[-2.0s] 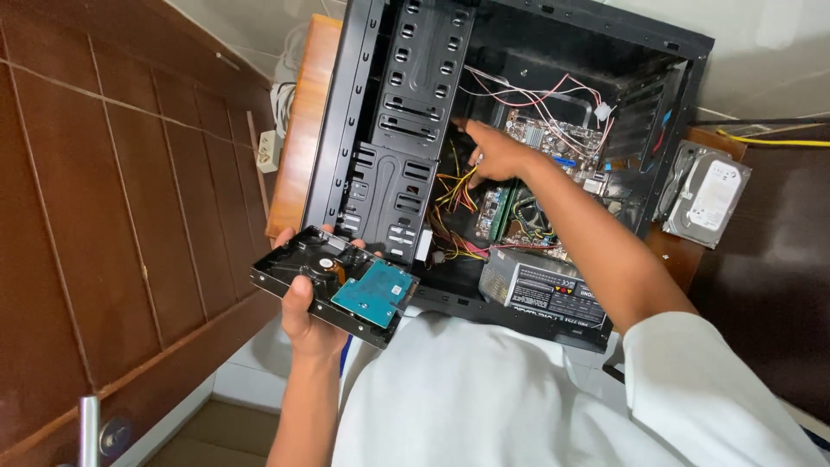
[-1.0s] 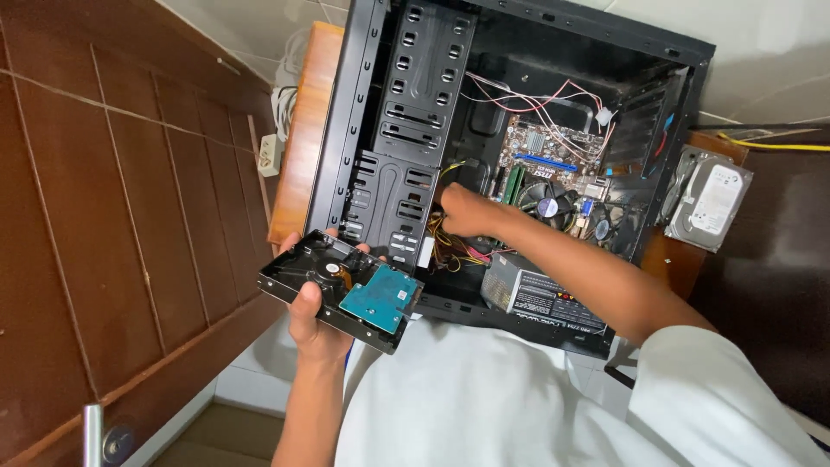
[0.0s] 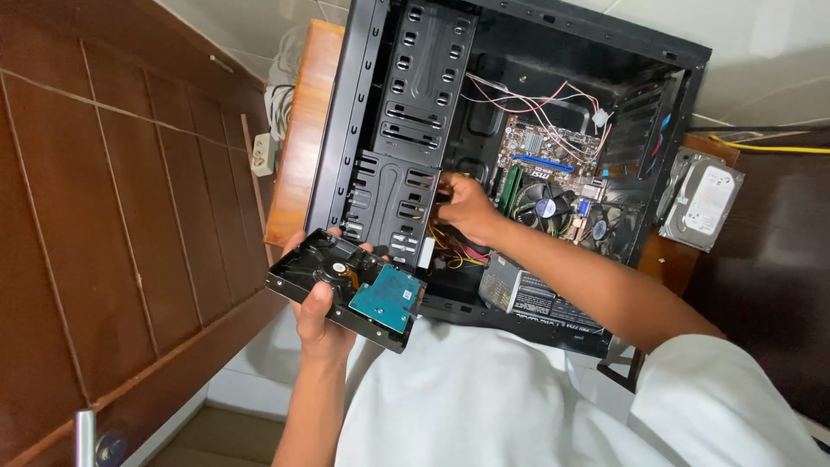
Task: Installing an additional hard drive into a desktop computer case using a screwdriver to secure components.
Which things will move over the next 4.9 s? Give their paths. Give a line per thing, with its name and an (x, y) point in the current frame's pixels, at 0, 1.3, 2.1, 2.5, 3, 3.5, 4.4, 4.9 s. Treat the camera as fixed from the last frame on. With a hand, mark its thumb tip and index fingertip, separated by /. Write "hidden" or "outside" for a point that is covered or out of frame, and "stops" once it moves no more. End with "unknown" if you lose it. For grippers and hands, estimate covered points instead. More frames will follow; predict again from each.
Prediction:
yellow and black power cable bundle: (442, 228) (442, 237) (442, 232) (442, 223) (452, 243) (452, 243) (441, 232) (442, 230)
right hand: (422, 218)/(430, 186) (429, 226)/(420, 223) (448, 217)/(426, 190) (432, 198)/(433, 189) (468, 217)/(442, 188) (426, 217)/(416, 175) (443, 195)/(456, 168) (416, 193)/(421, 176)

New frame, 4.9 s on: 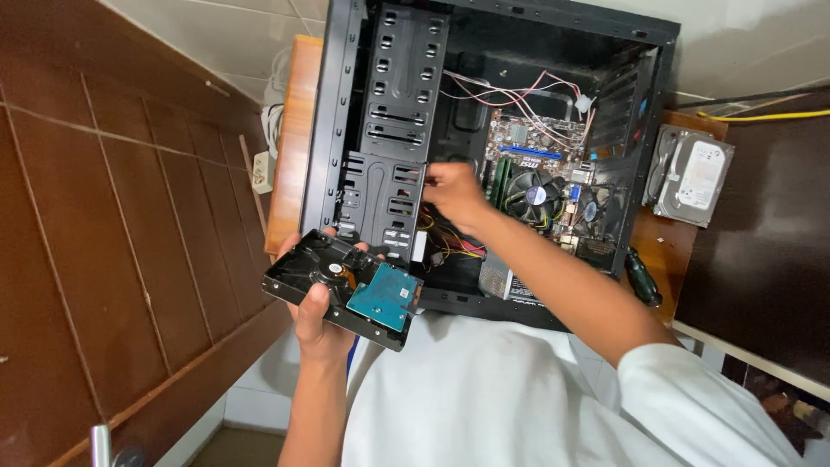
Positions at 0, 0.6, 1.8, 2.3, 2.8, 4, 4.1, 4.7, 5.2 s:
hard drive with teal circuit board: (344, 288) (343, 287) (354, 286) (364, 274) (367, 290) (496, 251) (513, 247) (509, 132) (487, 119)
left hand: (326, 284)/(297, 234) (324, 286)/(295, 234) (331, 288)/(309, 237) (345, 279)/(319, 225) (353, 292)/(317, 240) (438, 255)/(403, 215) (457, 263)/(423, 216) (389, 99)/(300, 43) (381, 119)/(318, 64)
right hand: (407, 191)/(411, 174) (429, 181)/(434, 165) (575, 173)/(572, 156) (509, 208)/(495, 201) (437, 214)/(423, 181) (549, 293)/(547, 246) (548, 279)/(560, 232) (530, 151)/(540, 134) (502, 136)/(512, 118)

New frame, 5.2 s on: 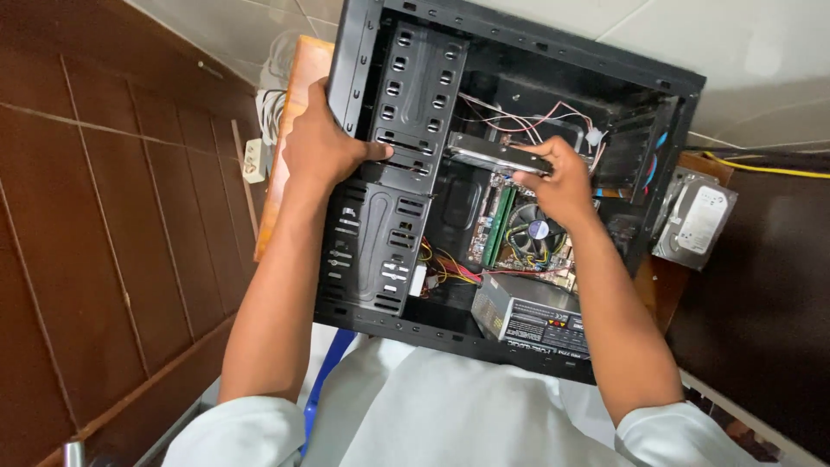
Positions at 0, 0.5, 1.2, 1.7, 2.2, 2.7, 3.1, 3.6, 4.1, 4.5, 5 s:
hard drive with teal circuit board: (499, 154) (491, 156) (486, 157) (460, 148) hidden hidden hidden hidden hidden hidden hidden
screwdriver with green and black handle: (637, 313) (637, 313) (637, 313) (637, 313) (637, 313) (637, 313) (637, 313) (624, 295) (644, 294) (629, 276) (736, 338)
left hand: (390, 152)/(327, 85) (390, 150)/(327, 86) (390, 148)/(328, 84) (387, 149)/(328, 82) (456, 209)/(480, 156) (463, 203)/(481, 140) (466, 198)/(475, 147) (460, 216)/(472, 151) (461, 209)/(473, 149) stops
right hand: (512, 174)/(525, 157) (501, 175)/(513, 159) (491, 172)/(504, 156) (454, 162)/(464, 141) (464, 142)/(456, 126) (465, 158)/(465, 130) (501, 176)/(511, 134) (618, 311)/(637, 297) (611, 303)/(626, 304) (600, 286)/(615, 291) (676, 327)/(697, 335)

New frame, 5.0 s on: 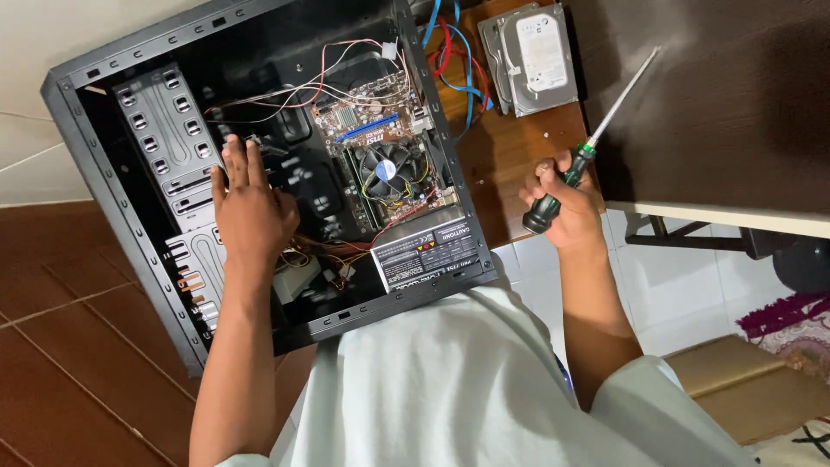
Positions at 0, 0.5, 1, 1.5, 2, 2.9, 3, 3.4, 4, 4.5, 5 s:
screwdriver with green and black handle: (587, 149) (580, 145) (578, 190) (587, 194) (565, 185) (495, 154) (490, 156) (496, 130) (511, 147) (493, 160) (563, 161)
right hand: (541, 175)/(563, 169) (535, 162)/(555, 160) (546, 211)/(558, 207) (559, 212)/(567, 210) (543, 206)/(549, 202) (485, 178)/(496, 166) (483, 172)/(496, 166) (489, 162)/(493, 147) (487, 182)/(497, 171) (482, 173)/(494, 172) (513, 177)/(533, 180)

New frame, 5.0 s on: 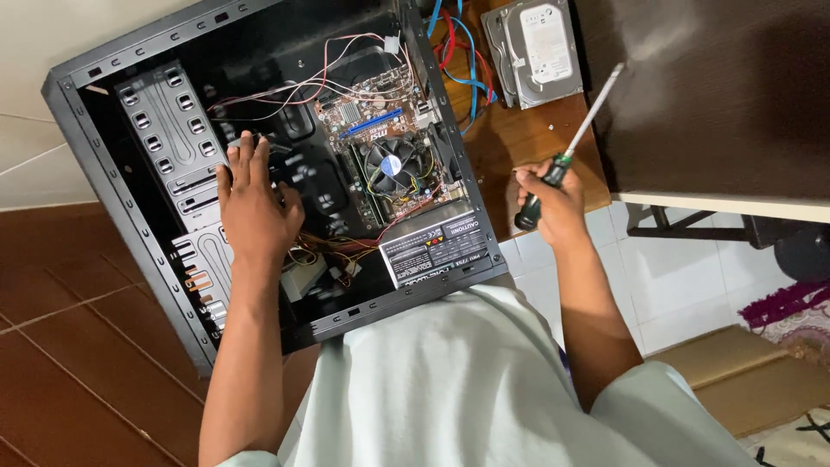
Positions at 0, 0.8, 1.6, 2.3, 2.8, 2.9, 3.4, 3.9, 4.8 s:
screwdriver with green and black handle: (567, 156) (437, 224) (427, 269) (461, 291) (426, 268) (424, 255) (407, 239) (401, 238) (390, 141)
small screw: hidden (405, 269) (315, 297) (348, 323) (325, 312) (316, 307) (280, 255) (281, 241) (282, 132)
left hand: (285, 190)/(264, 141) (397, 286)/(398, 275) (323, 306)/(312, 294) (347, 326)/(348, 316) (325, 316)/(329, 306) (313, 313)/(320, 299) (263, 277)/(265, 254) (276, 261)/(271, 235) (304, 178)/(279, 123)
right hand: (517, 173)/(537, 175) (416, 265)/(424, 252) (442, 281)/(425, 250) (480, 296)/(478, 274) (484, 262)/(462, 235) (473, 240)/(458, 224) (457, 239)/(445, 220) (450, 238)/(439, 222) (448, 147)/(450, 131)

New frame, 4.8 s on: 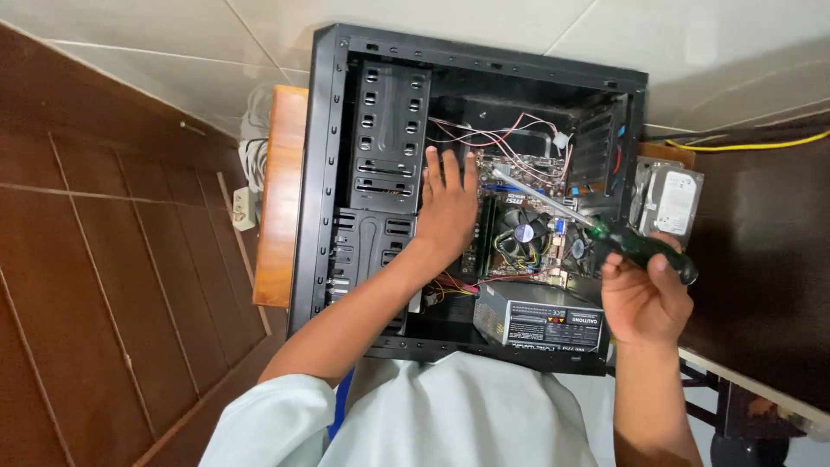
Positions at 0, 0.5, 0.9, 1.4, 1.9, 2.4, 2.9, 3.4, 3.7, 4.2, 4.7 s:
screwdriver with green and black handle: (595, 228) (550, 185) (526, 159) (484, 154) (456, 125) (414, 105) (410, 111) (409, 105) (406, 105) (398, 96) (420, 94)
small screw: (495, 171) (446, 145) (422, 144) (394, 141) (392, 141) (388, 142) (383, 143) (382, 141) (385, 140) (378, 144) hidden
left hand: (455, 207)/(469, 156) (466, 220)/(467, 164) (480, 227)/(463, 153) (475, 213)/(459, 150) (468, 202)/(460, 152) (465, 203)/(457, 153) (468, 208)/(456, 152) (480, 229)/(458, 153) (477, 224)/(458, 153) (476, 224)/(457, 152) (475, 223)/(452, 147)
right hand: (657, 261)/(662, 249) (611, 211)/(627, 192) (583, 167)/(615, 156) (520, 171)/(560, 152) (456, 147)/(468, 104) (415, 127)/(395, 87) (431, 118)/(407, 70) (457, 104)/(398, 67) (441, 96)/(395, 70) (414, 89)/(383, 53) (402, 125)/(418, 69)

